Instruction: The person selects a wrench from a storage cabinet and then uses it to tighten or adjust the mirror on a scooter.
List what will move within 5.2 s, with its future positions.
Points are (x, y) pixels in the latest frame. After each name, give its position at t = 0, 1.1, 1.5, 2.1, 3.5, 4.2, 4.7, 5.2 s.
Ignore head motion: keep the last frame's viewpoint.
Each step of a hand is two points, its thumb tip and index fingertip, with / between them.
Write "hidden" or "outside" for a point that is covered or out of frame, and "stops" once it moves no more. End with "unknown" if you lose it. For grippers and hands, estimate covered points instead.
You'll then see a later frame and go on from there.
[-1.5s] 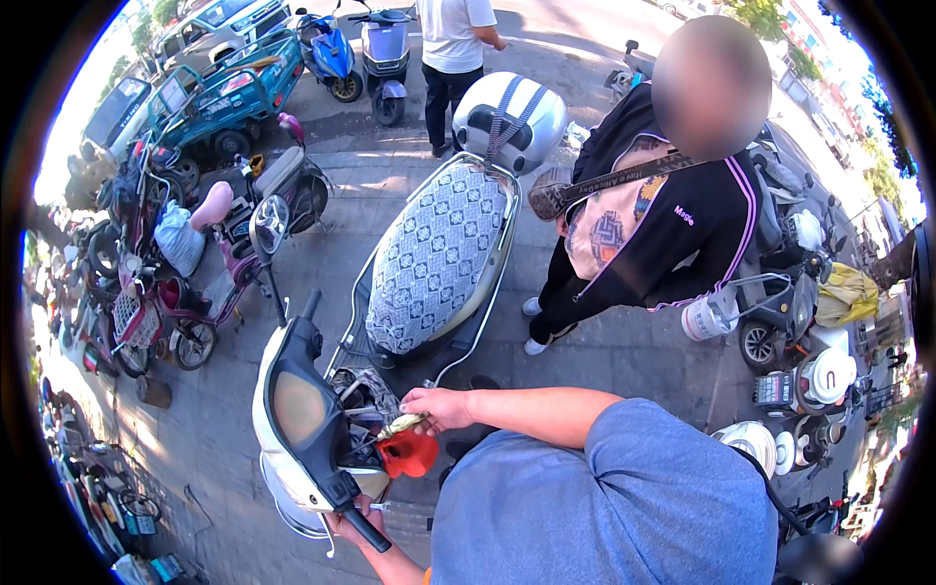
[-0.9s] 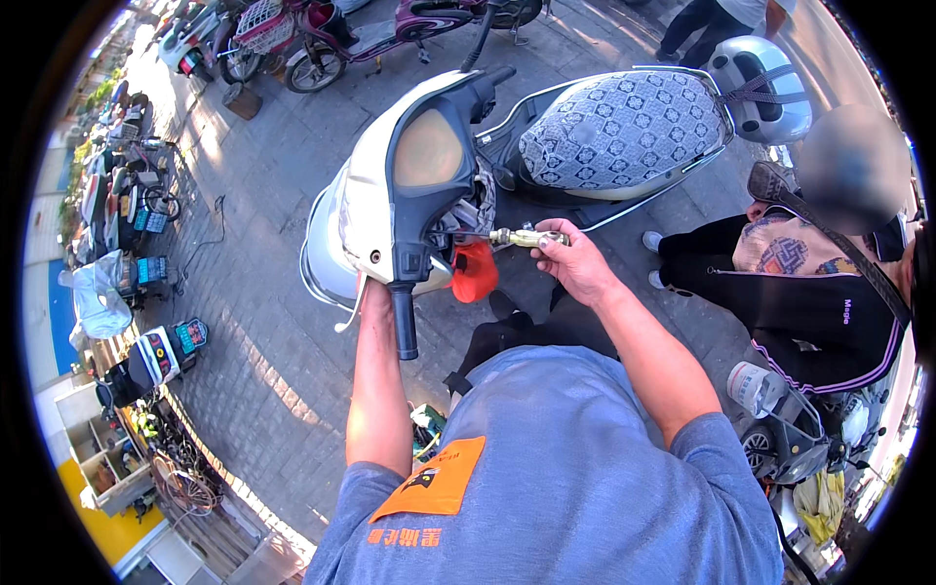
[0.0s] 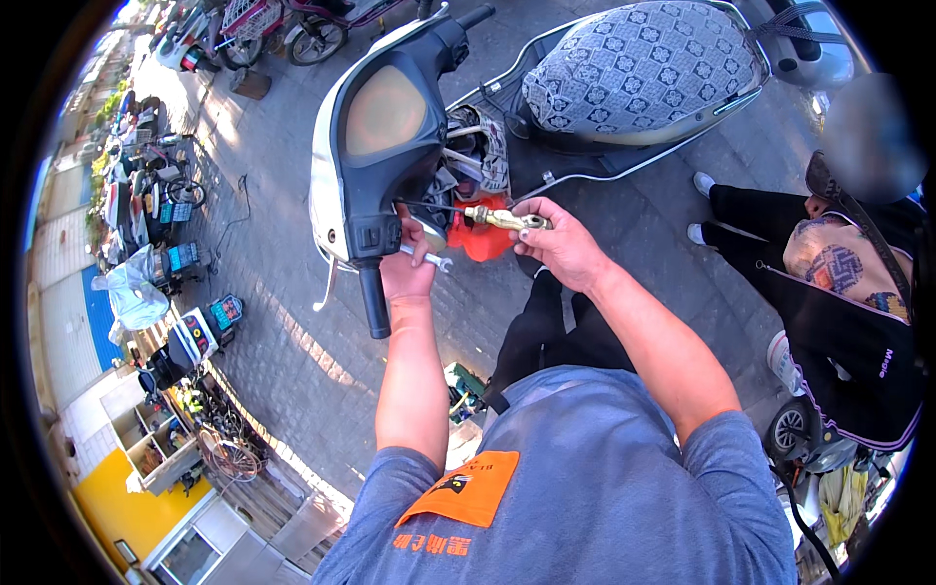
screwdriver with pale yellow handle: (488, 216) (540, 234) (588, 187) (528, 111) (509, 99) (504, 94) (510, 97) (510, 103)
small silver open-end wrench: (427, 257) (450, 260) (354, 392) (342, 310) (349, 308) (365, 301) (374, 299) (373, 302)
left hand: (365, 235)/(390, 207) (410, 226)/(420, 219) (324, 362)/(331, 357) (342, 292)/(348, 289) (352, 289)/(358, 286) (366, 287)/(373, 283) (372, 291)/(377, 287) (376, 292)/(375, 290)
right hand: (522, 232)/(516, 214) (582, 238)/(573, 228) (631, 192)/(620, 196) (541, 120)/(538, 121) (534, 104)/(531, 103) (527, 103)/(527, 100) (531, 108)/(524, 99) (523, 109)/(513, 102)

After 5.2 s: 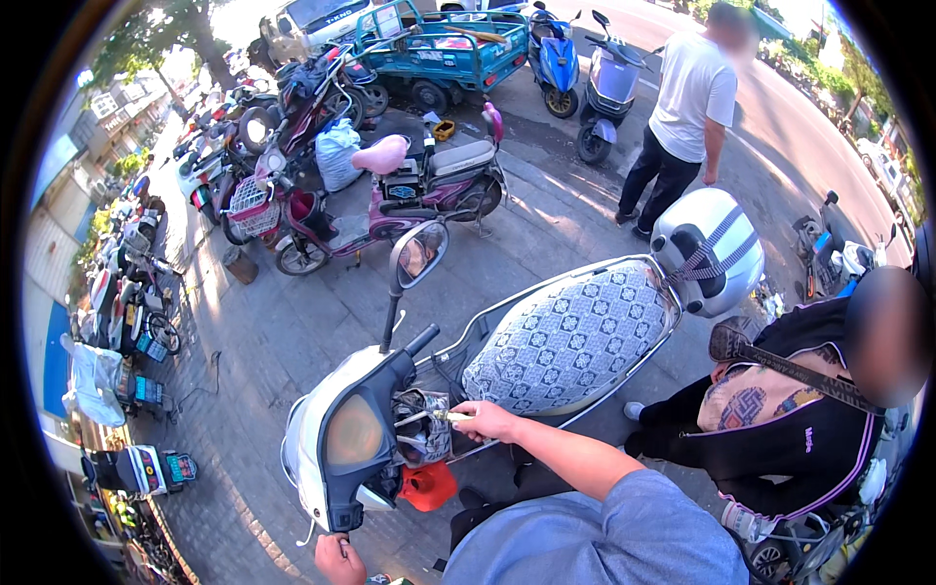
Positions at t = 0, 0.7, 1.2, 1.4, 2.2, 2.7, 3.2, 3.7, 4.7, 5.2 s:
small silver open-end wrench: (344, 548) (349, 542) (443, 454) (435, 423) hidden hidden hidden hidden (415, 424) (413, 417)
left hand: (346, 543)/(345, 541) (356, 535)/(361, 534) (426, 422)/(435, 421) (420, 402)/(428, 407) (414, 402)/(419, 407) (414, 402)/(421, 400) (412, 401)/(420, 399) (408, 404)/(417, 398) (394, 406)/(405, 405) (389, 403)/(397, 397)
right hand: (455, 422)/(449, 414) (455, 423)/(445, 403) (457, 423)/(444, 410) (457, 425)/(445, 407) (471, 425)/(458, 425) (482, 414)/(472, 422) (474, 419)/(470, 418) (472, 427)/(467, 410) (464, 423)/(462, 426) (464, 421)/(457, 419)

